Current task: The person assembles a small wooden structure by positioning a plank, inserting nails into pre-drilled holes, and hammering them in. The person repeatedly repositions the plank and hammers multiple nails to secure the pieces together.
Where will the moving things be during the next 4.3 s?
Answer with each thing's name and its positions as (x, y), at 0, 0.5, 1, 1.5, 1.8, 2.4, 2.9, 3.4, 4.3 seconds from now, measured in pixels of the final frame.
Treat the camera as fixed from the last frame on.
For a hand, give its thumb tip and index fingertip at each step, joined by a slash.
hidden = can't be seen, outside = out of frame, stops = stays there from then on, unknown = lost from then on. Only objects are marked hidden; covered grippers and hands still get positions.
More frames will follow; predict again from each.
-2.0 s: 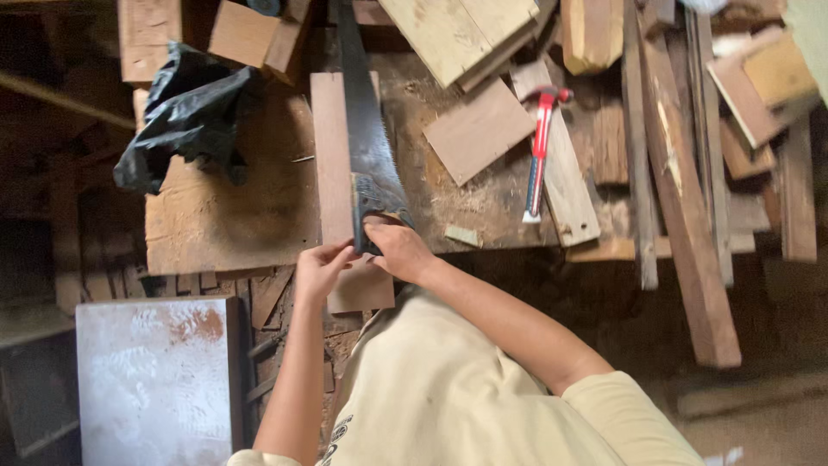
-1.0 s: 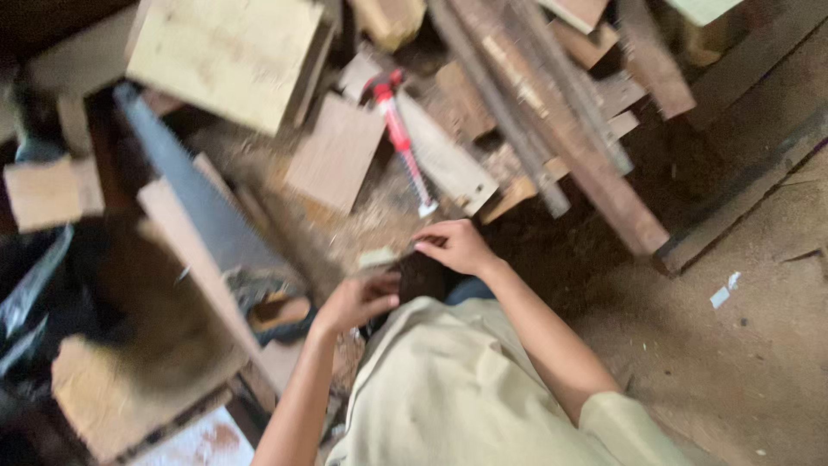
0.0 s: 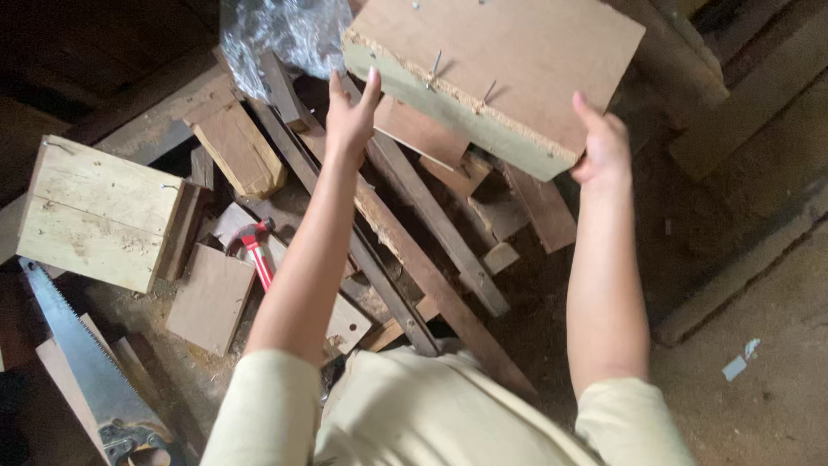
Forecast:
plywood box structure: (492, 75) (492, 75) (353, 190) outside outside (135, 411) (144, 412) (134, 435) (102, 427)
pale plank with holes: (339, 317) (339, 317) (339, 317) (339, 317) (339, 317) (339, 317) (339, 317) (315, 297) (233, 309)
left hand: (380, 71)/(330, 68) (348, 76)/(327, 68) (169, 261)/(230, 221) outside/(82, 452) outside outside/(87, 454) outside outside outside
right hand: (579, 90)/(574, 98) (545, 146)/(555, 116) (431, 265)/(442, 227) (254, 443)/(238, 445) (239, 451)/(229, 446) (267, 387)/(248, 389) (334, 314)/(333, 283) (331, 337)/(337, 277) (294, 333)/(291, 311)

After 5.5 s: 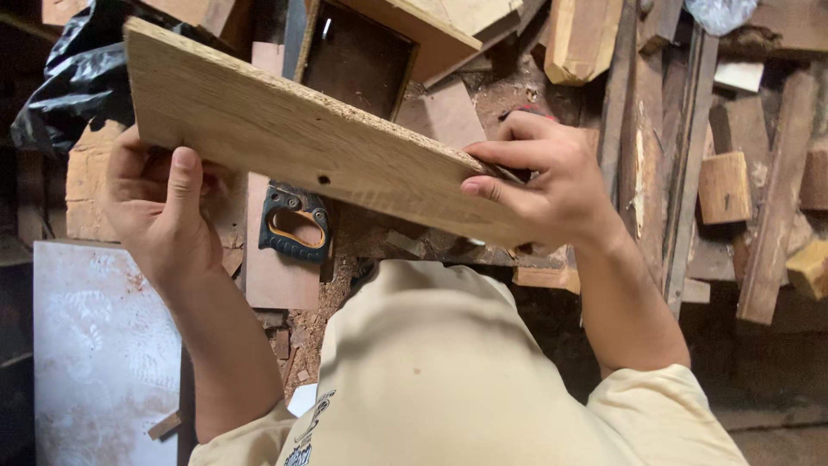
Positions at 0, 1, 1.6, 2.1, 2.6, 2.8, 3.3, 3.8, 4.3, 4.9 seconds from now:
pale plank with holes: (330, 149) (343, 186) (373, 202) (315, 184) (464, 59) (489, 168) (410, 173) (382, 176) (407, 178) (409, 179)
left hand: (180, 149)/(170, 142) (157, 180)/(119, 138) (221, 188)/(173, 151) (217, 229)/(159, 123) (439, 167)/outside (429, 127)/(519, 76) (423, 165)/(486, 138) (374, 194)/(453, 137) (380, 218)/(463, 127) (390, 208)/(457, 137)
right hand: (467, 190)/(471, 151) (437, 251)/(424, 235) (453, 275)/(499, 210) (484, 245)/(546, 170) (505, 233)/(540, 93) (634, 231)/(630, 150) (588, 225)/(600, 177) (591, 202)/(577, 165) (576, 198)/(576, 150) (583, 209)/(579, 164)

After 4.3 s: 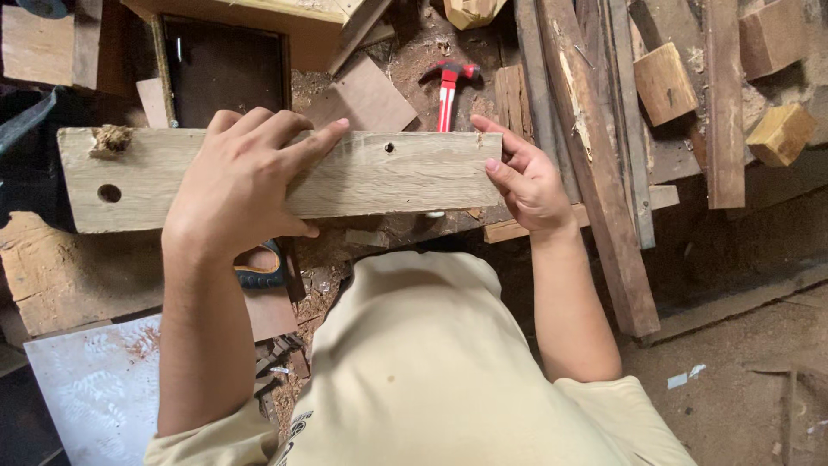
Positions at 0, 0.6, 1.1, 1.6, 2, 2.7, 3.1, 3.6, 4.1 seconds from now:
pale plank with holes: (291, 177) (315, 178) (312, 170) (312, 169) (322, 165) (321, 169) (343, 165) (338, 152) (320, 153)
left hand: (301, 229)/(349, 120) (312, 218)/(352, 133) (305, 192)/(358, 127) (301, 217)/(357, 120) (306, 236)/(353, 120) (319, 213)/(364, 124) (330, 159)/(389, 119) (359, 145)/(384, 116) (313, 160)/(348, 118)
right hand: (486, 164)/(477, 120) (498, 172)/(486, 132) (498, 177)/(491, 136) (502, 161)/(481, 124) (500, 167)/(482, 125) (503, 167)/(483, 130) (514, 188)/(510, 142) (496, 179)/(509, 131) (535, 161)/(507, 131)

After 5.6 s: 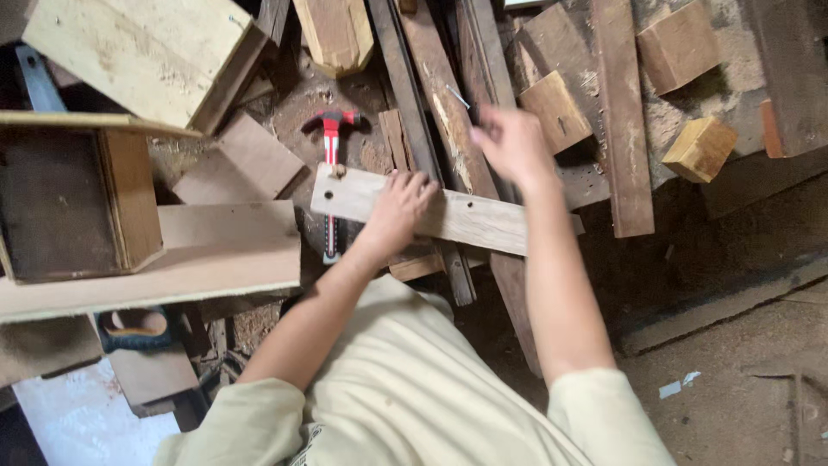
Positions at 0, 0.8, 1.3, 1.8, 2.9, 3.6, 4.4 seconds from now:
pale plank with holes: (440, 214) (442, 204) (457, 218) (183, 255) (102, 281) (119, 275) (113, 278)
metal nail: (458, 97) (427, 164) (305, 209) (4, 320) outside outside outside
left hand: (413, 214)/(432, 182) (428, 178)/(429, 169) (316, 216)/(310, 202) (37, 276)/(2, 274) outside outside outside
right hand: (475, 136)/(483, 112) (439, 167)/(440, 158) (405, 238)/(387, 183) (232, 313)/(152, 237) (124, 316)/(35, 254) (137, 311)/(51, 250) (134, 313)/(54, 248)

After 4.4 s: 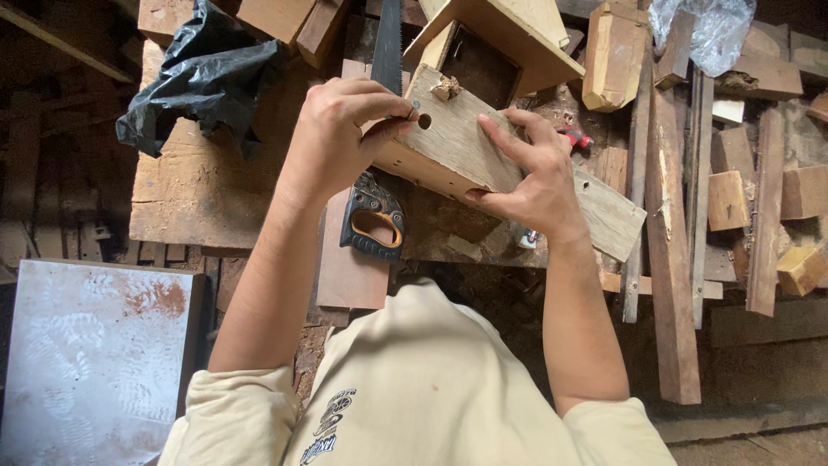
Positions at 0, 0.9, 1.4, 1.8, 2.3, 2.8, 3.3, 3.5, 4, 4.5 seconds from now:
red claw hammer: (572, 142) (572, 142) (572, 142) (572, 142) (572, 142) (587, 172) (764, 219) (795, 228) (579, 161) (487, 160)
metal nail: (415, 109) (407, 111) (409, 129) (393, 136) (399, 138) (394, 120) (395, 135) (408, 136) stops
left hand: (413, 122)/(408, 107) (409, 129)/(407, 111) (411, 133)/(412, 121) (409, 135)/(406, 128) (410, 140)/(404, 135) (408, 133)/(402, 132) (408, 136)/(406, 135) (404, 140)/(405, 133) (403, 137)/(400, 129) (401, 137)/(401, 127)
right hand: (474, 205)/(483, 123) (469, 205)/(480, 124) (467, 204)/(481, 119) (593, 196)/(635, 163) (541, 212)/(546, 209) (563, 220)/(574, 206) (721, 236)/(749, 219) (733, 255)/(754, 226) (566, 228)/(558, 199) (538, 242)/(536, 216)

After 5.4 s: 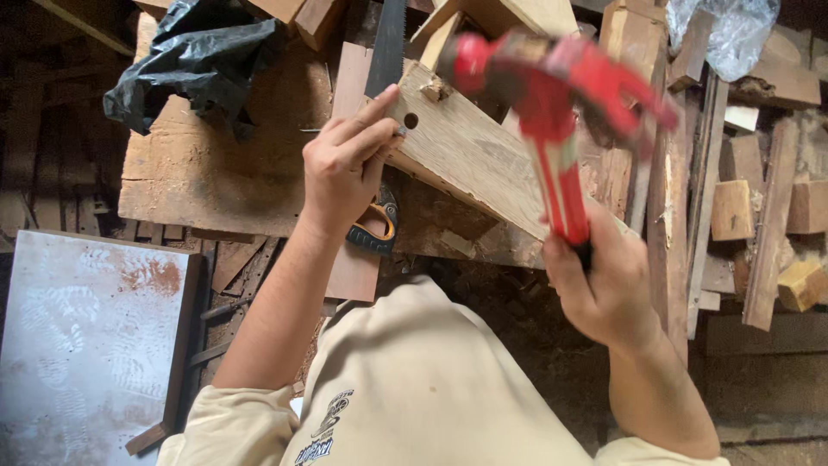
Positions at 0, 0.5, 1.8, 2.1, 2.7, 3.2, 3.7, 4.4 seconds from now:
pale plank with holes: (505, 168) (512, 174) (680, 271) (679, 264) (681, 261) (689, 266) (685, 266) (674, 264)
red claw hammer: (559, 162) (697, 168) outside outside outside outside outside outside
metal nail: (400, 132) (397, 134) (621, 224) (618, 228) (621, 226) hidden hidden (617, 219)
left hand: (396, 134)/(390, 129) (398, 136)/(394, 130) (619, 227)/(623, 220) (615, 230)/(619, 223) (615, 228)/(622, 222) (616, 229)/(623, 224) (619, 229)/(621, 225) (604, 242)/(632, 209)
right hand: (553, 238)/(551, 219) (520, 240)/(566, 187) (667, 298)/(688, 272) (668, 285)/(696, 266) (676, 301)/(675, 295) (668, 302)/(670, 294) (682, 305)/(683, 304) (677, 307)/(676, 309)

